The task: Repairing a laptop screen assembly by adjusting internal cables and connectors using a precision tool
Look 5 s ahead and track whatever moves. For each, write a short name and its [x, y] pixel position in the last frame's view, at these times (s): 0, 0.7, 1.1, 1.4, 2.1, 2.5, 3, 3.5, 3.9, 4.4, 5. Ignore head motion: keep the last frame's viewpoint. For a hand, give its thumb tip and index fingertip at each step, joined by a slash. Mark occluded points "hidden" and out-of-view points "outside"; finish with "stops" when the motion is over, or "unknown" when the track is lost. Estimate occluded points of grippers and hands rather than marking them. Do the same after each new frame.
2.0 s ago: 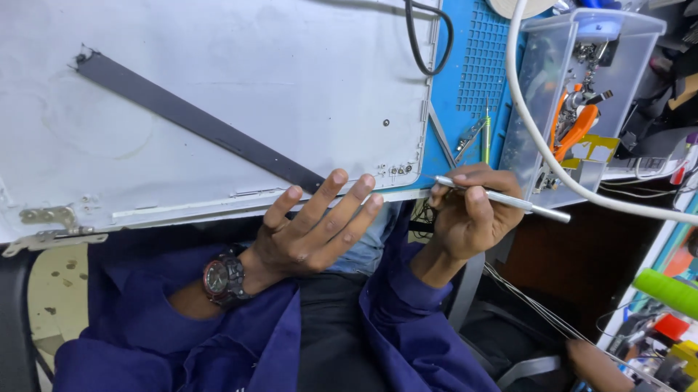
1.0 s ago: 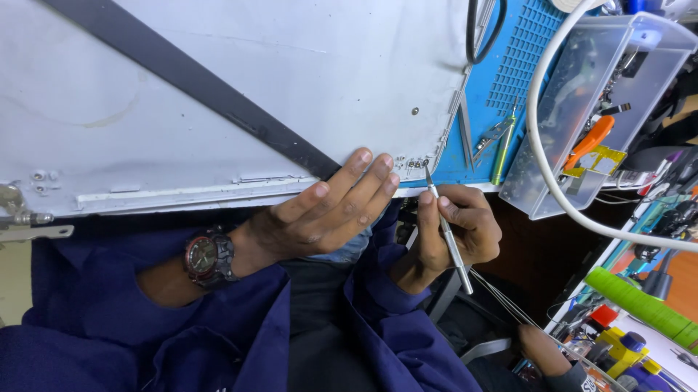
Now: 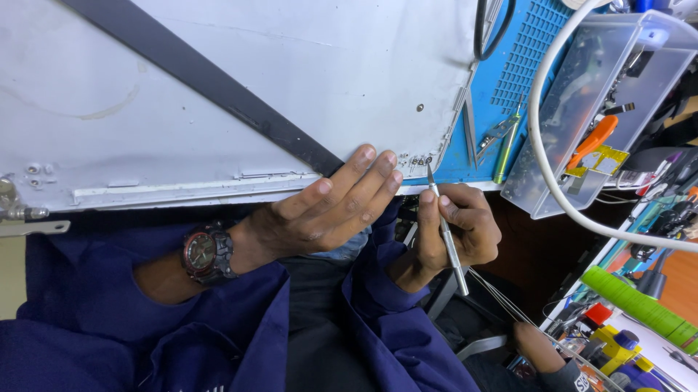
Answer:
silver precision craft knife: [446, 231] [446, 230] [445, 229] [444, 232] [444, 237] [446, 241] [453, 229] [448, 226] [499, 224] [496, 206] [491, 191]
left hand: [385, 196]/[404, 170] [388, 193]/[407, 171] [386, 196]/[405, 169] [389, 193]/[405, 170] [392, 189]/[407, 174] [386, 191]/[406, 177] [384, 191]/[412, 163] [388, 178]/[411, 162] [392, 187]/[417, 170] [397, 183]/[411, 173] [488, 189]/[488, 146]
right hand: [437, 186]/[457, 218] [431, 190]/[446, 215] [430, 188]/[444, 215] [430, 186]/[444, 222] [427, 207]/[428, 195] [429, 199]/[450, 221] [440, 191]/[448, 205] [428, 188]/[439, 202] [474, 217]/[494, 202] [486, 205]/[502, 207] [475, 176]/[474, 177]

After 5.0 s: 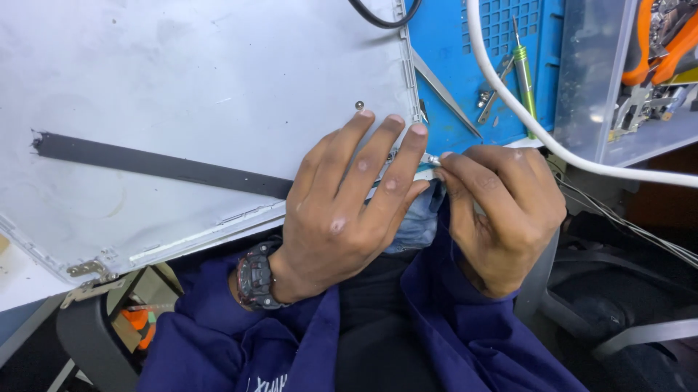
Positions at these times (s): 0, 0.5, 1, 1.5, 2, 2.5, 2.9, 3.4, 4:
silver precision craft knife: [469, 169] [480, 156] [477, 158] [473, 161] [475, 160] [470, 157] [466, 156] [461, 147] [460, 136]
left hand: [429, 179]/[419, 128] [419, 153]/[411, 109] [418, 157]/[408, 112] [414, 159]/[406, 112] [413, 154]/[408, 110] [409, 147]/[404, 108] [401, 128]/[402, 108] [394, 122]/[405, 105] [394, 124]/[401, 107]
right hand: [441, 158]/[444, 158] [457, 136]/[445, 152] [455, 139]/[438, 150] [457, 145]/[435, 155] [441, 142]/[435, 152] [442, 144]/[433, 151] [445, 143]/[433, 151] [443, 136]/[429, 147] [447, 134]/[429, 135]

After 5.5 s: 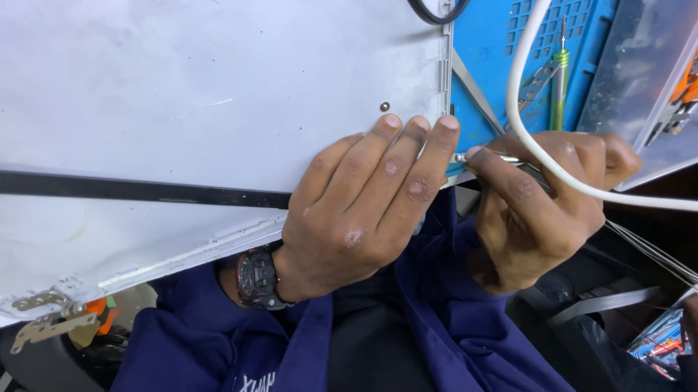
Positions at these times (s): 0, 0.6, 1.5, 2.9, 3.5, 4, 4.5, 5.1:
silver precision craft knife: [509, 160] [505, 157] [503, 162] [509, 158] [503, 156] [505, 149] [500, 147] [501, 156]
left hand: [433, 135]/[449, 121] [433, 145]/[450, 123] [441, 151]/[449, 126] [436, 134]/[433, 109] [442, 141]/[433, 110] [435, 128]/[432, 107] [432, 119]/[428, 104] [442, 152]/[429, 108]
right hand: [495, 153]/[465, 154] [497, 152]/[465, 151] [486, 163]/[463, 166] [479, 163]/[459, 153] [462, 151]/[460, 151] [471, 143]/[461, 144] [473, 140]/[455, 148] [471, 160]/[458, 157]

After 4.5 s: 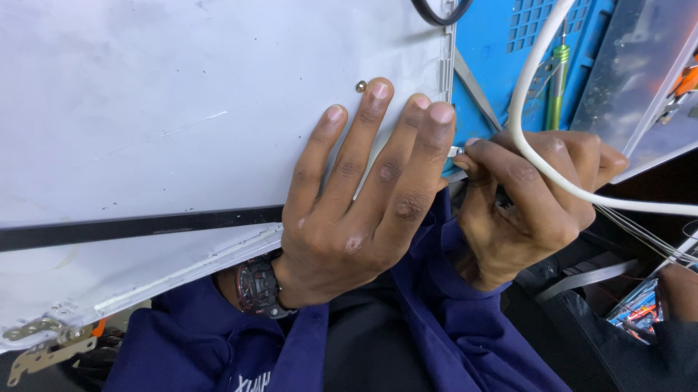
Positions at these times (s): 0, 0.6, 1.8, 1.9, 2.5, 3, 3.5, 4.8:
silver precision craft knife: [510, 152] [512, 162] [520, 159] [520, 159] [549, 194] [506, 232] [478, 285] [456, 256]
left hand: [442, 126]/[445, 117] [456, 162]/[447, 122] [469, 180]/[445, 124] [472, 178]/[448, 123] [474, 182]/[453, 130] [506, 223]/[486, 178] [473, 310]/[487, 277] [411, 282]/[434, 231]
right hand: [483, 147]/[464, 152] [484, 168]/[466, 162] [500, 149]/[472, 155] [501, 144]/[472, 156] [515, 176]/[513, 169] [500, 214]/[501, 210] [481, 268]/[477, 263] [432, 214]/[448, 203]

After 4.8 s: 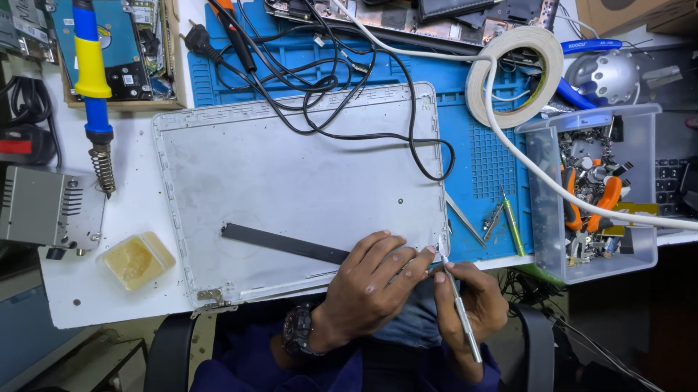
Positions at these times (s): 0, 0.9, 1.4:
silver precision craft knife: [459, 305] [463, 311] [371, 263]
left hand: [421, 268]/[433, 249] [453, 336]/[478, 332] [378, 294]/[388, 285]
right hand: [442, 274]/[451, 266] [444, 272]/[445, 261] [560, 231]/[586, 218]

